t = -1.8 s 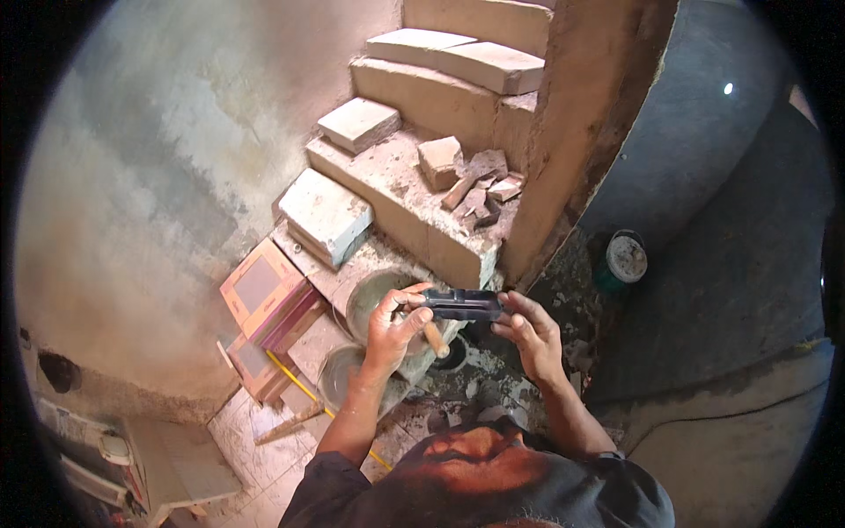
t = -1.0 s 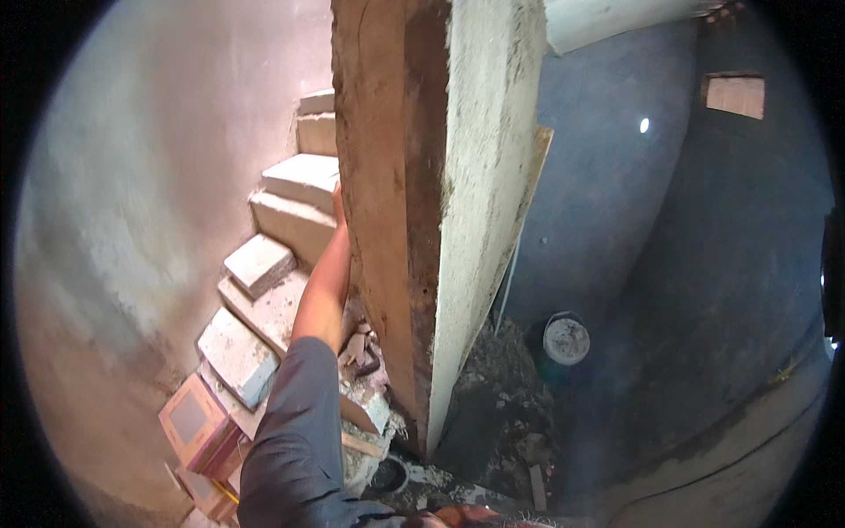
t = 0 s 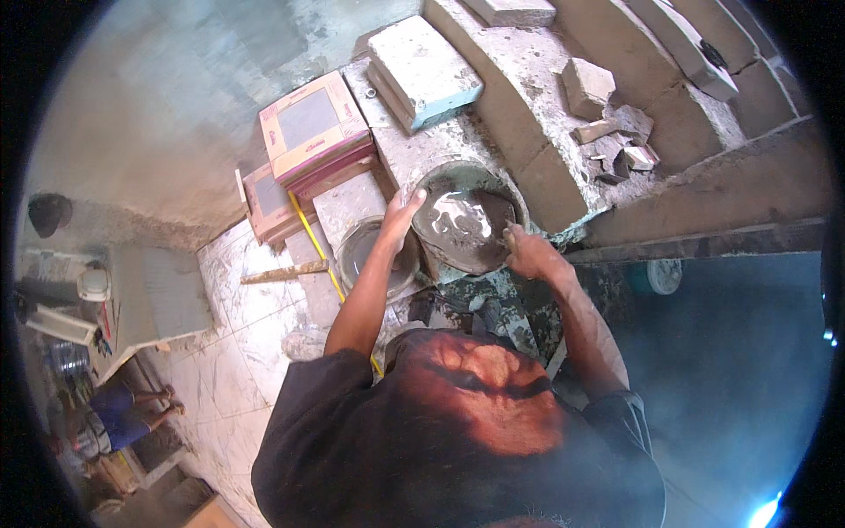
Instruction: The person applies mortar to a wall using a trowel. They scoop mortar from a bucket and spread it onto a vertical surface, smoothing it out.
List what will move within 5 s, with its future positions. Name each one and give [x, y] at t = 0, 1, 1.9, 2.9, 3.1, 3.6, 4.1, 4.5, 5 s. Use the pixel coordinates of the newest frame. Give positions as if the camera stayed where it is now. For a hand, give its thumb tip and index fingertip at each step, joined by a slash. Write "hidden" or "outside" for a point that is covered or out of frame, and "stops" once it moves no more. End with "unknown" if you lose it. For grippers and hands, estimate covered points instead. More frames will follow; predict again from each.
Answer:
large grey mortar bucket: [469, 215] [479, 217] [485, 212] [477, 212] [476, 213] [484, 215] [477, 211] [503, 212] [482, 215]
wooden-handled trowel: [503, 231] [479, 264] [468, 220] [495, 200] [472, 235] [494, 199] [473, 212] [471, 219] [503, 226]
left hand: [423, 194]/[412, 187] [438, 188]/[438, 176] [438, 177]/[435, 160] [435, 176]/[425, 160] [434, 179]/[430, 161] [440, 174]/[438, 158] [435, 171]/[431, 159] [456, 176]/[454, 164] [448, 186]/[442, 174]
right hand: [512, 255]/[513, 234] [491, 273]/[489, 261] [490, 250]/[494, 247] [496, 231]/[497, 215] [482, 266]/[476, 253] [501, 225]/[500, 213] [489, 233]/[486, 224] [490, 251]/[494, 249] [512, 243]/[514, 237]

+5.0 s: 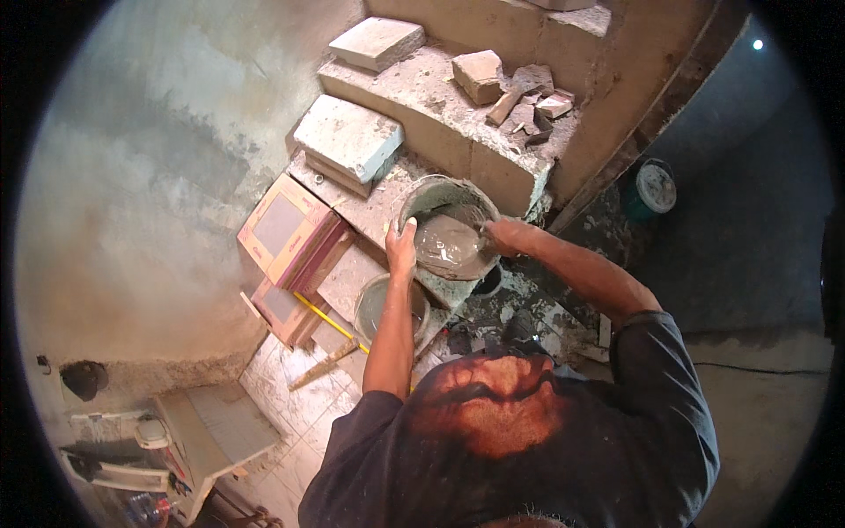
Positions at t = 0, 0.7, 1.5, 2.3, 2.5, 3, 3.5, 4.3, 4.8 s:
wooden-handled trowel: [478, 230] [468, 204] [482, 231] [495, 244] [491, 243] [482, 229] [467, 247] [493, 237] [478, 240]
right hand: [494, 240]/[493, 234] [484, 213]/[472, 197] [512, 251]/[515, 240] [516, 253]/[515, 252] [513, 263]/[514, 260] [517, 249]/[498, 231] [507, 264]/[481, 246] [520, 248]/[515, 249] [518, 256]/[507, 251]

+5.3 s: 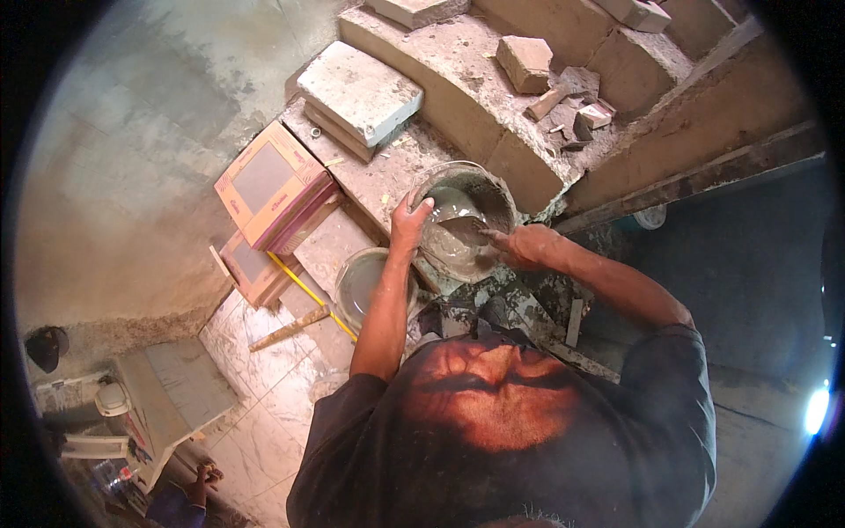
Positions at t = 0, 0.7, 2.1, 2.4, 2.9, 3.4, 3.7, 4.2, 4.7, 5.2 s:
wooden-handled trowel: [473, 231] [459, 255] [480, 258] [467, 252] [460, 250] [478, 236] [457, 247] [472, 262] [485, 207] [488, 182]
left hand: [431, 198]/[427, 186] [428, 198]/[424, 186] [431, 196]/[423, 187] [421, 199]/[421, 190] [422, 199]/[418, 190] [418, 202]/[409, 194] [420, 202]/[412, 193] [429, 201]/[419, 193] [430, 203]/[417, 194] [440, 201]/[424, 190]
right hand: [506, 254]/[494, 235] [492, 264]/[475, 248] [517, 256]/[499, 243] [503, 253]/[490, 241] [488, 259]/[476, 244] [515, 247]/[509, 232] [495, 257]/[483, 237] [505, 257]/[490, 245] [521, 206]/[523, 200] [523, 198]/[521, 187]

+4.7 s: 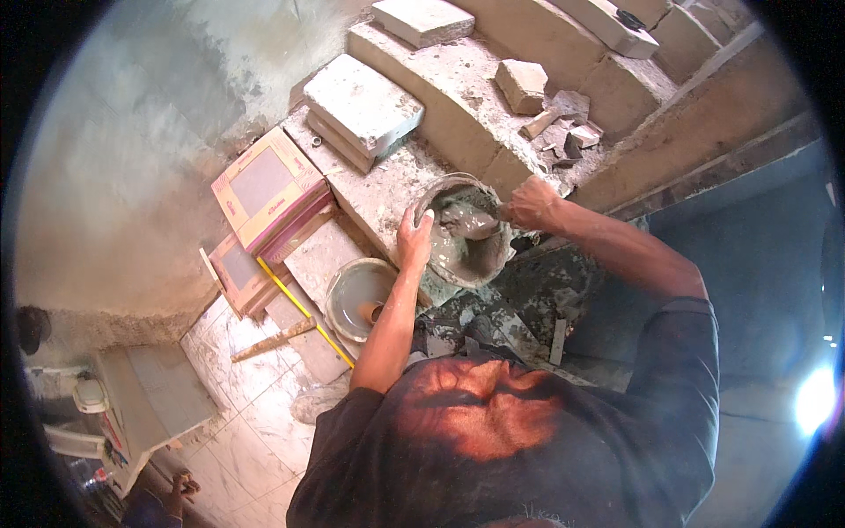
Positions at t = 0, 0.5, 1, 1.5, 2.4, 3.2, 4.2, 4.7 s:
large grey mortar bucket: [462, 231] [470, 230] [450, 232] [457, 231] [437, 232] [446, 236] [528, 326] [489, 307]
wooden-handled trowel: [481, 219] [484, 196] [462, 243] [478, 227] [455, 254] [514, 239] [586, 359] [566, 409]
left hand: [429, 212]/[417, 204] [439, 210]/[424, 201] [405, 227]/[400, 219] [422, 227]/[409, 218] [399, 233]/[387, 224] [418, 225]/[420, 218] [526, 324]/[520, 335] [493, 315]/[485, 318]
right hand: [515, 219]/[517, 213] [517, 212]/[515, 202] [496, 252]/[492, 241] [503, 247]/[503, 242] [485, 271]/[484, 266] [533, 289]/[534, 258] [579, 392]/[582, 387] [564, 419]/[564, 418]

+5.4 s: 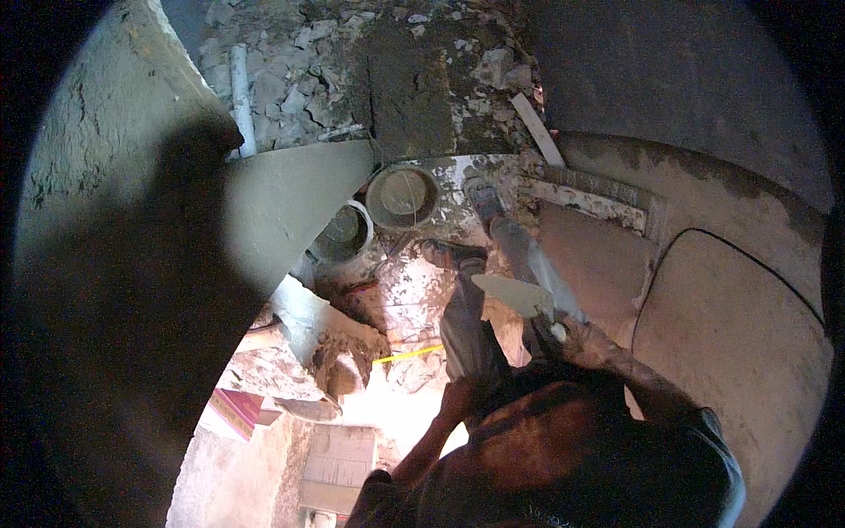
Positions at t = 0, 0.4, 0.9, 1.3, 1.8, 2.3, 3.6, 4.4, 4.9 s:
wooden-handled trowel: [519, 297] [492, 126] [421, 84] [429, 101] [413, 99] [450, 67] [405, 186] [426, 54] [388, 70]
left hand: [480, 393]/[479, 385] [460, 326]/[454, 318] [433, 216]/[417, 208] [379, 228]/[378, 229] [361, 224]/[358, 223] [364, 218]/[357, 209] [365, 216]/[358, 216] [362, 224]/[356, 220] [361, 219]/[353, 212]
right hand: [556, 343]/[556, 326] [519, 172]/[527, 156] [443, 103]/[443, 96] [448, 111]/[449, 104] [445, 113]/[439, 106] [462, 85]/[467, 81] [436, 160]/[428, 155] [446, 66]/[448, 57] [415, 91]/[415, 80]

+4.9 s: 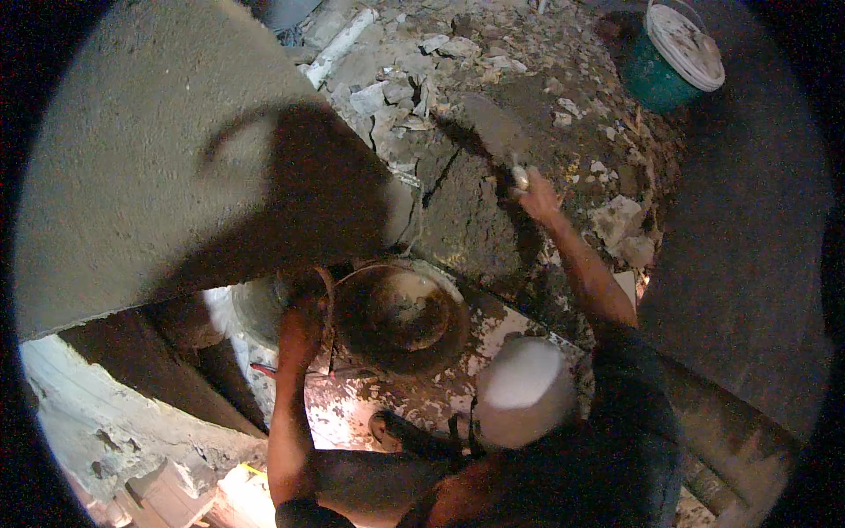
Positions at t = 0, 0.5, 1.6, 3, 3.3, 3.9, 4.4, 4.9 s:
wooden-handled trowel: [502, 136] [533, 122] [638, 162] [522, 149] [522, 186] [456, 289] [577, 158] [544, 194]
left hand: [321, 311]/[319, 293] [326, 314]/[325, 296] [325, 316]/[321, 300] [322, 313]/[326, 317] [315, 312]/[316, 304] [337, 296]/[330, 292] [330, 305]/[326, 294] [320, 313]/[320, 300]
right hand: [515, 187]/[524, 174] [546, 172]/[558, 152] [634, 194]/[647, 179] [544, 164]/[548, 164] [541, 205]/[543, 202] [522, 311]/[510, 289] [584, 193]/[589, 183] [555, 233]/[563, 224]

